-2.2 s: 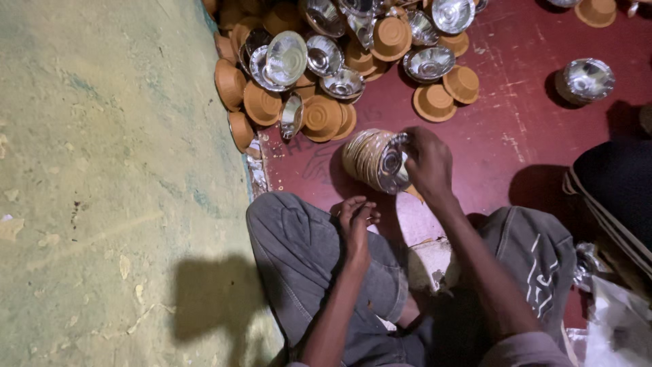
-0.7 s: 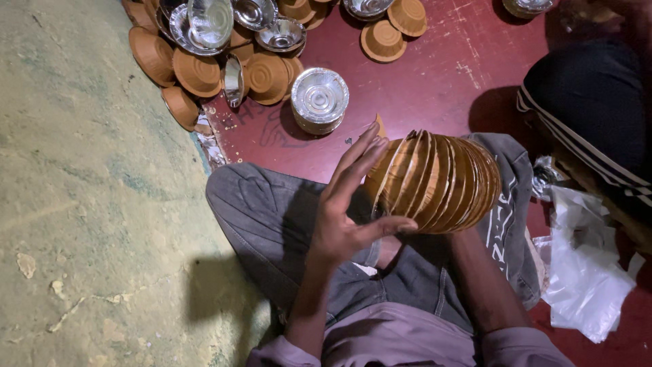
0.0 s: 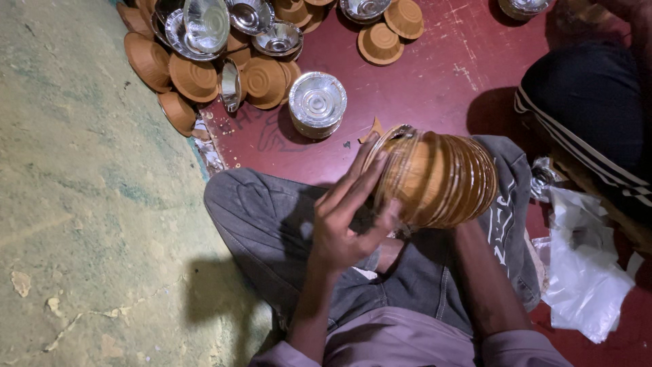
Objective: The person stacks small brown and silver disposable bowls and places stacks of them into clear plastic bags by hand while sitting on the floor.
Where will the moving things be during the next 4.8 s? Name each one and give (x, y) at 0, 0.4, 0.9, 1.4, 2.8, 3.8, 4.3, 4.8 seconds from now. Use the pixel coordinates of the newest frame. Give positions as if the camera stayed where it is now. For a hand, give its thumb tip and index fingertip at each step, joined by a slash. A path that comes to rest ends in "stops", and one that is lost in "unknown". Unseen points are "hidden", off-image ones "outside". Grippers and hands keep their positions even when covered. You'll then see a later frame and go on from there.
small stack of brown and silver bowls: (434, 179) (426, 175) (422, 174) (419, 173) (365, 178) (392, 174) (370, 167) (370, 167)
clear plastic bag: hidden hidden hidden hidden hidden (582, 218) (462, 190) (413, 184)
left hand: (399, 213)/(378, 159) (400, 215)/(385, 157) (368, 198)/(384, 154) (367, 194)/(383, 150) (350, 185)/(339, 166) (386, 176)/(377, 176) (414, 188)/(418, 185) (386, 168)/(367, 183)
right hand: (430, 157)/(424, 147) (427, 158)/(419, 148) (424, 159)/(415, 151) (423, 156)/(414, 148) (532, 165)/(533, 163) (580, 225)/(581, 223) (468, 205)/(502, 186) (543, 226)/(551, 217)

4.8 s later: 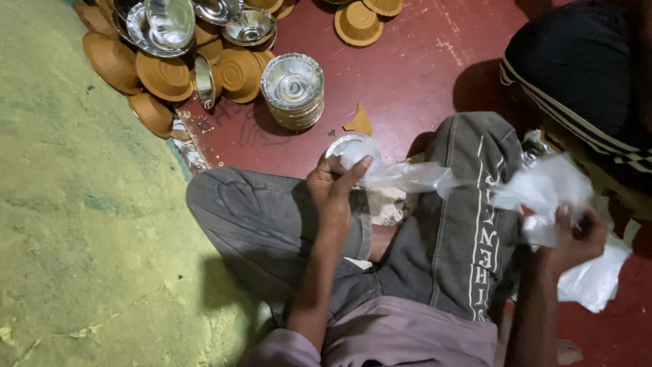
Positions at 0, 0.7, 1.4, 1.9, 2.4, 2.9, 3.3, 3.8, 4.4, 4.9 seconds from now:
small stack of brown and silver bowls: (346, 155) (346, 155) (346, 155) (346, 155) (351, 177) (359, 139) (356, 164) (385, 202) (376, 203) (372, 185)
clear plastic bag: (399, 174) (386, 167) (365, 179) (364, 169) (350, 179) (343, 152) (355, 169) (383, 190) (374, 194) (368, 184)
left hand: (370, 160)/(351, 177) (362, 184)/(365, 157) (352, 166)/(354, 163) (333, 160)/(323, 162) (338, 165)/(342, 161) (336, 171)/(327, 128) (346, 178)/(331, 178) (359, 178)/(373, 137) (364, 174)/(370, 167) (335, 161)/(342, 159)
right hand: (534, 207)/(541, 198) (425, 132)/(428, 133) (369, 174)/(369, 162) (404, 155)/(408, 148) (375, 149)/(371, 150) (384, 172)/(371, 157) (392, 172)/(388, 162) (387, 161)/(380, 156) (370, 166)/(364, 154) (368, 163)/(368, 156)

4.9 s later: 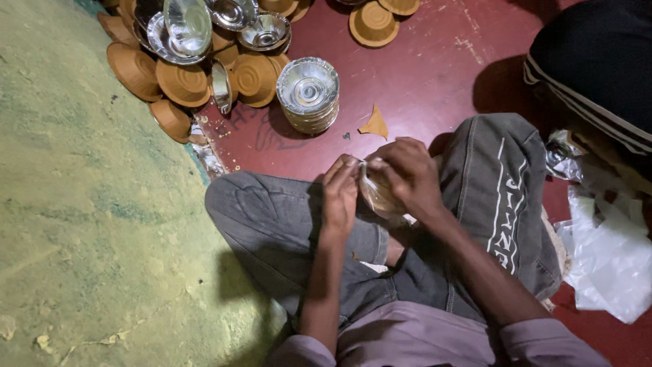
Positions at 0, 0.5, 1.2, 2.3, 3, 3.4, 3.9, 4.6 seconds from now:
tall stack of brown and silver bowls: (309, 94) (309, 94) (309, 94) (309, 94) (330, 66) (328, 21) (309, 6) (316, 17)
small stack of brown and silver bowls: (383, 191) (362, 166) (363, 158) hidden hidden hidden hidden hidden
clear plastic bag: (379, 187) (354, 171) (359, 165) hidden hidden hidden hidden hidden
left hand: (345, 165)/(352, 163) (319, 161)/(324, 156) (355, 170)/(355, 169) (293, 138)/(294, 140) (336, 101)/(320, 81) (335, 64)/(334, 50) (326, 78)/(314, 61) (337, 78)/(323, 61)
right hand: (379, 166)/(378, 159) (349, 204)/(348, 193) (372, 188)/(365, 169) (439, 139)/(429, 132) (363, 98)/(361, 97) (396, 93)/(390, 95) (388, 84)/(374, 84) (394, 81)/(379, 80)

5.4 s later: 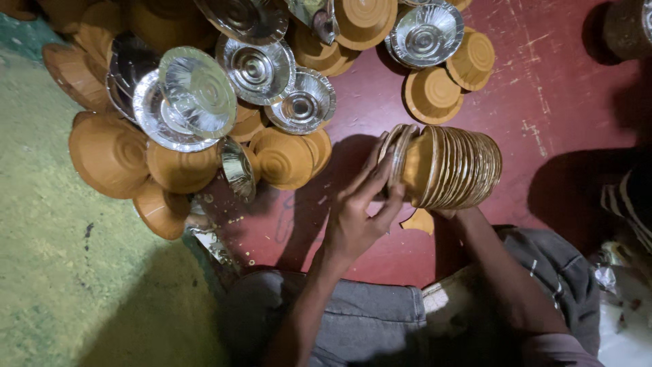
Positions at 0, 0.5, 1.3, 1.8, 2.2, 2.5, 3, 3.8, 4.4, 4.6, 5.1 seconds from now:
tall stack of brown and silver bowls: (443, 167) (452, 163) (454, 168) (454, 168) (454, 168) (454, 168) (455, 169) (451, 169) (431, 186) (441, 216) (542, 225)
small stack of brown and silver bowls: hidden hidden hidden hidden hidden hidden hidden hidden (369, 184) (352, 243) (372, 211)
left hand: (401, 190)/(394, 145) (413, 178)/(414, 136) (428, 194)/(430, 146) (427, 194)/(428, 144) (426, 196)/(427, 145) (425, 195)/(428, 146) (423, 192)/(427, 144) (398, 182)/(419, 144) (349, 186)/(338, 148) (329, 216)/(322, 193) (185, 283)/(156, 277)
right hand: (456, 144)/(429, 134) (441, 150)/(414, 135) (445, 145)/(423, 133) (446, 144)/(421, 136) (445, 145)/(423, 134) (445, 145)/(421, 135) (445, 145)/(422, 135) (445, 146)/(423, 136) (439, 175)/(435, 170) (420, 193)/(423, 183) (542, 260)/(541, 262)

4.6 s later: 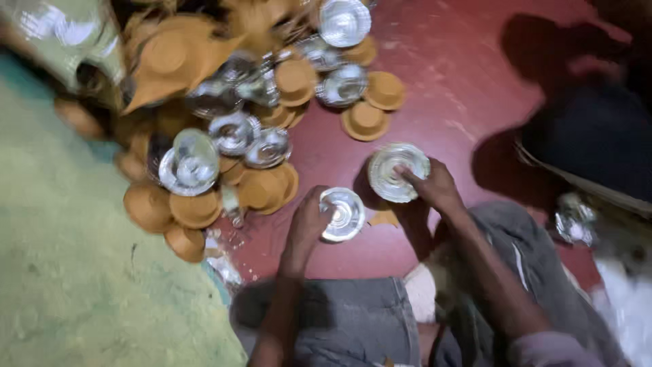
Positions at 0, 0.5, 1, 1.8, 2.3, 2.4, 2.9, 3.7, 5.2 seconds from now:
tall stack of brown and silver bowls: (398, 172) (445, 155) stops
small stack of brown and silver bowls: (340, 214) (353, 185) (353, 185) (353, 185) (353, 185) (353, 185) (353, 185) (441, 268) (454, 330)
clear plastic bag: hidden (532, 223) (577, 274) (577, 340) (598, 347) (594, 341) (420, 262) (446, 238) (451, 309)
left hand: (325, 201)/(317, 182) (208, 254)/(187, 251) (390, 256)/(401, 239) outside/(533, 348) outside/(539, 325) (534, 348)/(535, 319) (391, 266)/(385, 262) (419, 267)/(417, 237) (435, 288)/(442, 285)
right hand: (395, 168)/(400, 162) (523, 217)/(524, 220) (604, 355)/(615, 321) (627, 351)/(623, 324) outside outside (458, 263)/(456, 257) (462, 211)/(458, 178) (469, 296)/(463, 280)

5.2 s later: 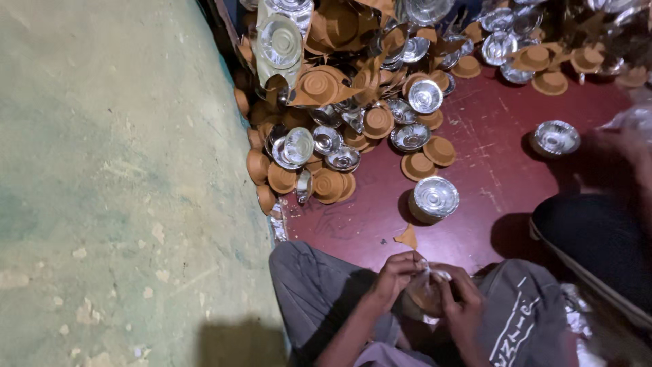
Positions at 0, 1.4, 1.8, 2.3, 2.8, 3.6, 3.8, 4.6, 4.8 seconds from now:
tall stack of brown and silver bowls: (434, 200) (434, 200) (434, 200) (434, 200) (416, 215) (504, 307) (500, 301) (503, 298) (501, 291)
small stack of brown and silver bowls: (426, 296) (438, 280) (437, 315) hidden hidden hidden hidden hidden hidden
clear plastic bag: (427, 285) (432, 280) (443, 312) hidden hidden hidden hidden hidden hidden
left hand: (417, 265)/(422, 265) (421, 273)/(426, 275) (397, 248)/(401, 253) (373, 263)/(376, 263) (377, 259)/(380, 260) (462, 291)/(472, 248) (446, 273)/(473, 252) (458, 287)/(482, 259) (465, 296)/(484, 259)
right hand: (440, 278)/(438, 269) (438, 290)/(435, 273) (437, 303)/(439, 282) (499, 216)/(506, 210) (440, 220)/(443, 213) (496, 295)/(477, 274) (500, 297)/(481, 276) (507, 293)/(488, 277) (509, 292)/(490, 278)

